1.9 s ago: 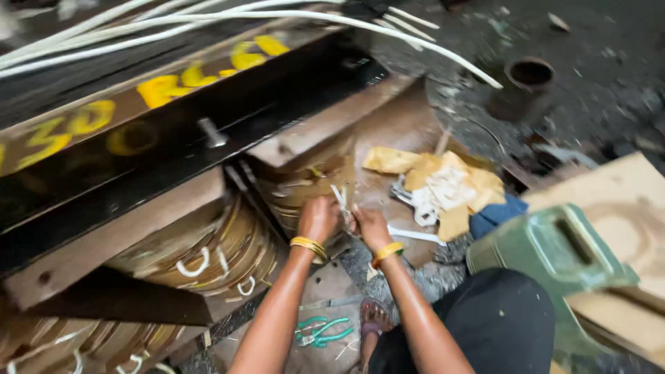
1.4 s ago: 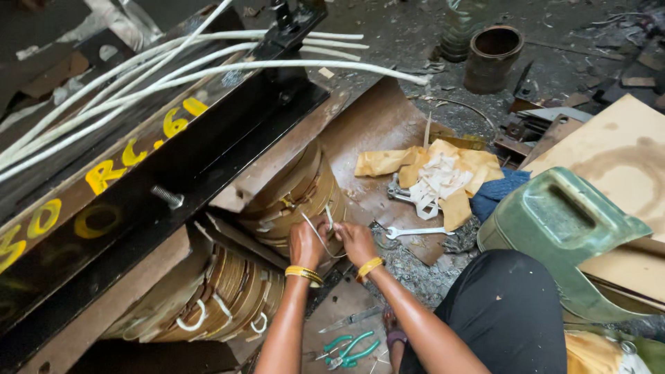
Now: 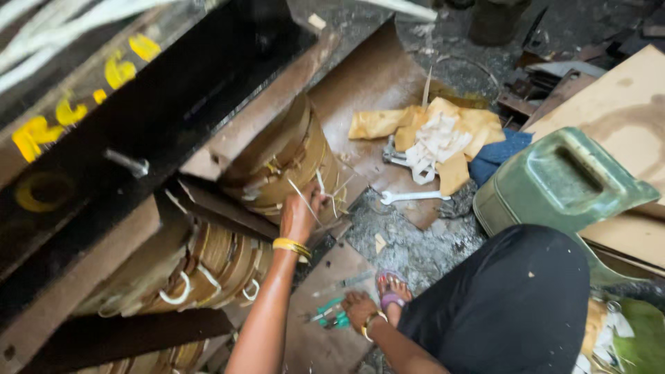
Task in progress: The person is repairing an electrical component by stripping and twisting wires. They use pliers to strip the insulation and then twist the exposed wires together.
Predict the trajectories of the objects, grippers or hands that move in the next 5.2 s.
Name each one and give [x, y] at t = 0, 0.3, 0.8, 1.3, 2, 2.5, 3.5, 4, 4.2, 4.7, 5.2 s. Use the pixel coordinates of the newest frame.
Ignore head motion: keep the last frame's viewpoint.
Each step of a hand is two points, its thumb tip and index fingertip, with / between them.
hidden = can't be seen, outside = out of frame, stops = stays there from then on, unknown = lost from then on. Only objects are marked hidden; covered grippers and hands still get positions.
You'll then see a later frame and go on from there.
green-handled cutting pliers: [338, 319] [336, 247] [332, 216] [333, 214] [353, 259] hidden hidden hidden hidden [349, 316] [348, 317]
thin coil lead wire: [303, 201] [305, 199] [307, 199] [306, 196] [303, 192] [303, 190] [277, 207] [301, 184] [300, 191] [274, 182] [279, 184]
left hand: [323, 194]/[320, 189] [327, 194]/[320, 185] [326, 192]/[319, 183] [325, 191]/[319, 182] [337, 192]/[319, 185] [331, 196]/[318, 187] [306, 184]/[290, 175] [322, 160]/[328, 165] [313, 179]/[319, 182] [298, 173]/[307, 173] [302, 183]/[309, 178]
right hand: [336, 302]/[328, 287] [321, 249]/[324, 235] [324, 224]/[320, 212] [325, 223]/[323, 205] [338, 261]/[344, 263] [350, 318]/[350, 308] [352, 328]/[351, 319] [354, 330]/[353, 321] [354, 329]/[354, 320] [357, 324]/[356, 317] [357, 322]/[355, 315]

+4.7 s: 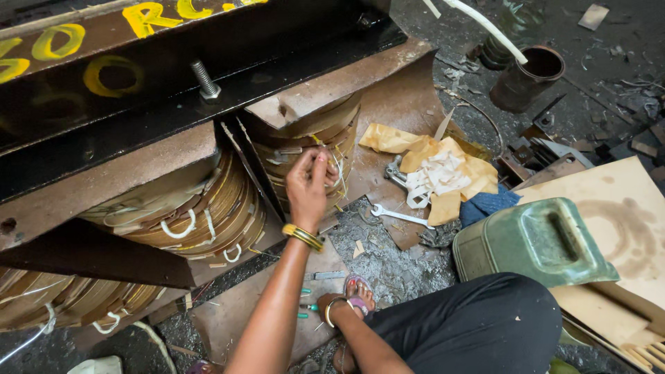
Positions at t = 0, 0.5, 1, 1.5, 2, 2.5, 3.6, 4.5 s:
green-handled cutting pliers: [315, 308] [313, 308] [315, 299] [316, 292] [350, 290] [329, 299] [347, 286] [307, 294]
long white insulating sleeve: hidden hidden outside outside outside outside [352, 310] [231, 368]
left hand: [327, 155]/[334, 158] [323, 166]/[331, 164] outside/[255, 350] [243, 346]/[251, 327] outside [255, 295]/[280, 285] [285, 321]/[291, 311] [242, 304]/[229, 314]
right hand: [320, 317]/[320, 310] [320, 315]/[319, 309] [312, 310]/[313, 301] [305, 303]/[312, 307] [321, 297]/[328, 297] [319, 310]/[319, 309] [354, 304]/[344, 300] [300, 311]/[301, 309]

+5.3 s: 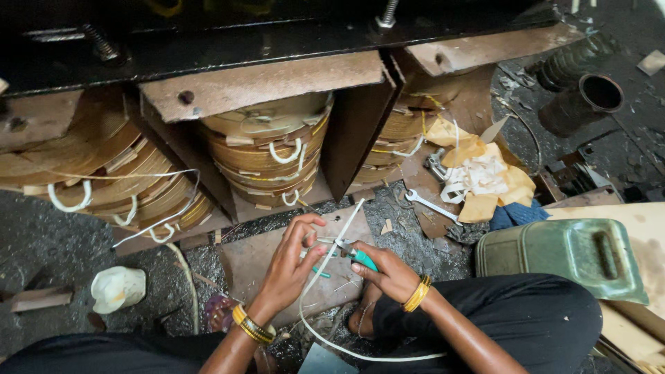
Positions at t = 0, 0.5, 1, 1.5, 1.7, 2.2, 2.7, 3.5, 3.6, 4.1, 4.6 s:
green-handled cutting pliers: [359, 258] [347, 266] [348, 266] [350, 276] [351, 279] [348, 281] [334, 298] [340, 272] [339, 274] [342, 275] [343, 282]
long white insulating sleeve: [302, 314] [291, 330] [298, 341] [295, 350] [296, 349] [297, 354] [301, 343] [320, 330] [319, 330] [320, 339] [324, 349]
short white sleeve piece: hidden hidden [328, 248] [330, 265] [331, 263] [331, 265] [315, 242] [318, 229] [319, 228] [326, 234] [333, 241]
left hand: [325, 248]/[316, 239] [324, 264]/[328, 250] [327, 263]/[342, 239] [330, 278]/[347, 255] [332, 277]/[347, 255] [332, 279]/[347, 253] [318, 254]/[323, 221] [311, 271]/[325, 244] [313, 271]/[327, 244] [316, 277]/[334, 250] [319, 285]/[339, 258]
right hand: [353, 268]/[349, 251] [344, 280]/[337, 262] [345, 279]/[335, 262] [347, 293]/[348, 289] [346, 292]/[346, 281] [341, 294]/[339, 291] [337, 314]/[324, 291] [339, 284]/[340, 272] [338, 285]/[338, 268] [339, 289]/[336, 273] [331, 298]/[341, 291]

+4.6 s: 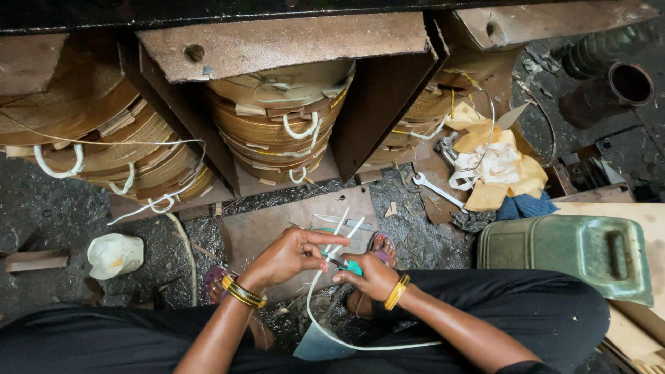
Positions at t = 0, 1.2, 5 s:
green-handled cutting pliers: [350, 267] [348, 250] [348, 250]
long white insulating sleeve: [326, 332] [306, 308] hidden
short white sleeve piece: [341, 223] [323, 195] hidden
short white sleeve piece: [350, 234] [337, 201] hidden
left hand: [324, 268]/[347, 242] [325, 249]/[337, 212] unknown
right hand: [334, 280]/[345, 274] [335, 278]/[323, 263] unknown

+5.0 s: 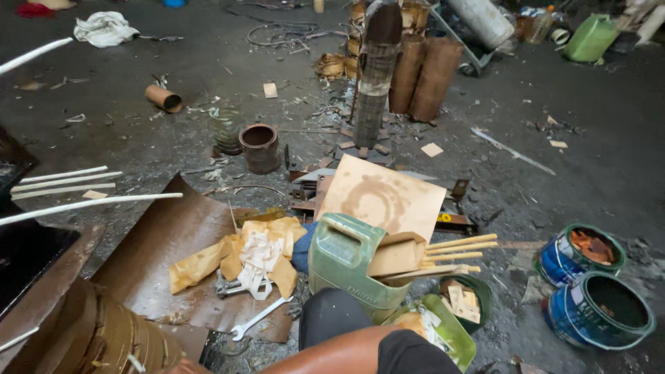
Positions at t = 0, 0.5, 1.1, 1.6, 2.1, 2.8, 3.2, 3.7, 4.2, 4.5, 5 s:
short white sleeve piece: hidden hidden hidden outside outside outside outside outside outside [136, 373] [109, 372]

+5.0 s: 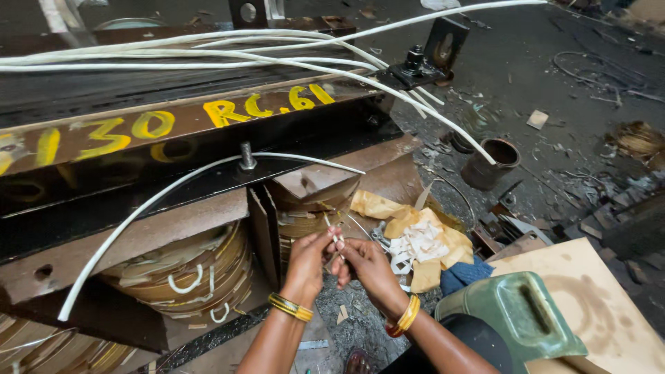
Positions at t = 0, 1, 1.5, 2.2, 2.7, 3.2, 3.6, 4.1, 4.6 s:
short white sleeve piece: [342, 256] hidden hidden hidden hidden hidden [360, 230] stops
left hand: [329, 230]/[339, 237] [321, 221]/[334, 224] [327, 224]/[344, 224] [321, 228]/[335, 227] [321, 219]/[323, 226] [318, 223]/[322, 226] [318, 221]/[324, 225] [314, 219]/[323, 222] [318, 221]/[328, 221]
right hand: [339, 244]/[331, 255] [343, 242]/[337, 257] [344, 240]/[336, 254] [340, 244]/[330, 258] [336, 243]/[329, 257] [341, 246]/[332, 260] [354, 235]/[351, 237] [351, 236]/[351, 241] [353, 231]/[354, 232]

